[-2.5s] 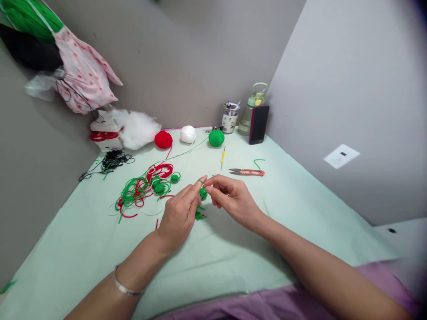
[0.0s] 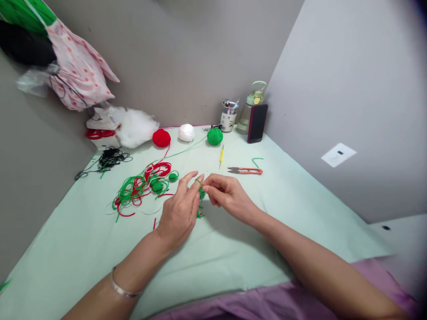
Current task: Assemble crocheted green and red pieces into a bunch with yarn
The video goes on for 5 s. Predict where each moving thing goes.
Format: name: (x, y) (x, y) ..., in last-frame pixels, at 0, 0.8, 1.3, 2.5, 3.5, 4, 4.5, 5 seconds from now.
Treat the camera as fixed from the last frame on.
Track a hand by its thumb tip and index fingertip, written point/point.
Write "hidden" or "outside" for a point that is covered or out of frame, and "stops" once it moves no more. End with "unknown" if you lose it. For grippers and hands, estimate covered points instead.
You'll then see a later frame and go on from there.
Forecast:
left hand: (196, 193)/(203, 178) (195, 194)/(205, 181) (195, 190)/(200, 189) (194, 189)/(188, 192) (199, 192)/(193, 196) (198, 185)/(195, 189) (201, 191)/(197, 196) (202, 193)/(200, 189)
right hand: (203, 186)/(204, 193) (202, 188)/(205, 193) (202, 186)/(204, 192) (206, 189)/(204, 194) (207, 185)/(205, 190) (206, 188)/(205, 192) (209, 182)/(209, 186) (208, 181)/(207, 184)

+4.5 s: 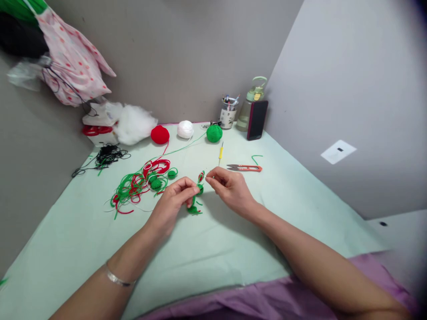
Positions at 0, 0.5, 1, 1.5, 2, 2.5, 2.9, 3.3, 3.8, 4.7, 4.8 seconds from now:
green and red crocheted bunch with yarn: (197, 196) (196, 195) (197, 203) (196, 203) (198, 201) (195, 200) (205, 186) (203, 189) (203, 193) stops
thin metal yarn needle: hidden hidden hidden hidden (206, 185) (212, 173) (216, 164) (210, 170) hidden hidden hidden
left hand: (200, 188)/(196, 193) (202, 190)/(200, 186) (206, 195)/(205, 191) (205, 193)/(203, 188) (206, 194)/(208, 205) (196, 190)/(193, 188) (201, 189)/(200, 190) (201, 186)/(202, 191) (205, 190)/(205, 195) (202, 186)/(210, 187) (203, 186)/(211, 188)
right hand: (209, 179)/(209, 183) (208, 178)/(206, 181) (215, 167)/(217, 171) (221, 161)/(223, 165) (210, 179)/(212, 183) (231, 152)/(231, 161) (217, 167)/(217, 169) (212, 173)/(213, 175) (210, 178)/(209, 181) (212, 174)/(214, 176) (212, 175)/(213, 176)

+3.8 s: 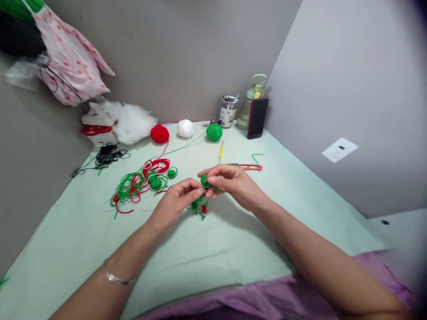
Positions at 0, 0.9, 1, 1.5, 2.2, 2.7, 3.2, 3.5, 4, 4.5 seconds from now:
left hand: (205, 189)/(205, 195) (202, 185)/(210, 186) (203, 185)/(210, 187) (203, 187)/(209, 187) (203, 185)/(207, 189) (203, 188)/(205, 191) (202, 186)/(203, 192) (202, 184)/(199, 192) stops
right hand: (209, 177)/(209, 180) (212, 173)/(214, 175) (211, 175)/(213, 175) (209, 178)/(211, 180) (208, 180)/(211, 182) (208, 180)/(211, 183) (207, 181)/(210, 183) (204, 183)/(207, 185) (202, 183)/(203, 188) (202, 184)/(195, 183)

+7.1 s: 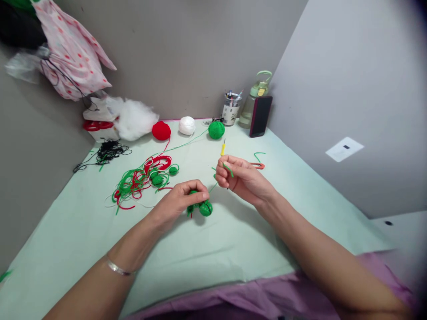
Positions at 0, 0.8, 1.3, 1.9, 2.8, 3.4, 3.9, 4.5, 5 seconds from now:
green and red crocheted bunch with yarn: (202, 206) (205, 203) (204, 200) (208, 199) (198, 185) (196, 187) (195, 189) (199, 196) (201, 191)
thin metal yarn needle: hidden hidden (213, 169) (211, 169) (208, 173) (205, 180) (205, 185) hidden hidden
left hand: (211, 194)/(206, 199) (211, 199)/(209, 196) (208, 192)/(204, 194) (209, 190)/(208, 193) (200, 178)/(198, 177) (197, 174)/(191, 182) (196, 172)/(194, 186) (202, 177)/(200, 187) (203, 179)/(200, 181)
right hand: (223, 163)/(224, 168) (229, 158)/(230, 163) (219, 172)/(214, 166) (216, 173)/(216, 176) (215, 174)/(214, 175) (211, 180)/(209, 183) (210, 185)/(208, 190) (208, 187)/(205, 191) (205, 184)/(204, 184)

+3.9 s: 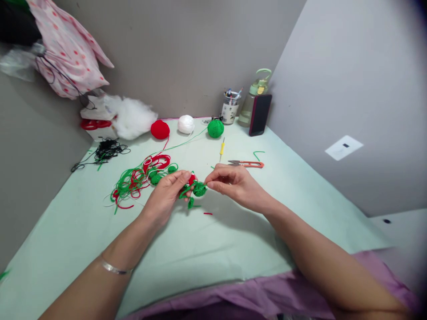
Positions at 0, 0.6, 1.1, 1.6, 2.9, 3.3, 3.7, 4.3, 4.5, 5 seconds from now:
green and red crocheted bunch with yarn: (193, 188) (197, 195) (199, 191) (200, 187) (200, 191) (199, 189) (203, 196) (206, 198) stops
left hand: (194, 171)/(192, 185) (200, 176)/(198, 186) (201, 178)/(198, 180) (198, 178)/(198, 176) (199, 179)/(199, 179) (200, 179)/(198, 179) (205, 186)/(202, 189) (208, 188)/(205, 191) stops
right hand: (209, 184)/(206, 189) (207, 186)/(204, 190) (203, 183)/(203, 184) (210, 179)/(199, 180) (208, 176)/(207, 179) (209, 177)/(205, 176) (209, 183)/(203, 189) (208, 181)/(205, 187) (205, 181)/(205, 187) (203, 184)/(201, 192)

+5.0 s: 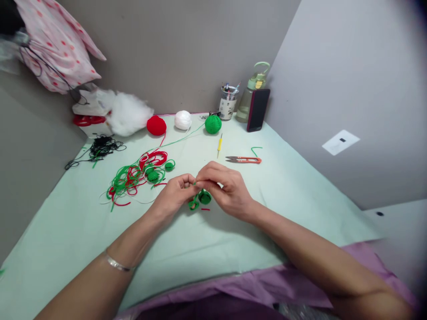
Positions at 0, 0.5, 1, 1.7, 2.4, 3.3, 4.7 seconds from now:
green and red crocheted bunch with yarn: (201, 196) (197, 190) (197, 198) (198, 200) (191, 196) (197, 200) (190, 180)
left hand: (207, 185)/(200, 189) (204, 184)/(201, 182) (209, 191)/(207, 196) (208, 187)/(210, 193) (202, 180)/(201, 188) (208, 185)/(213, 193) (188, 171)/(184, 167)
right hand: (200, 180)/(198, 188) (198, 173)/(200, 179) (199, 174)/(202, 177) (203, 166)/(205, 169) (198, 173)/(201, 177) (224, 150)/(227, 154) (208, 167)/(210, 171)

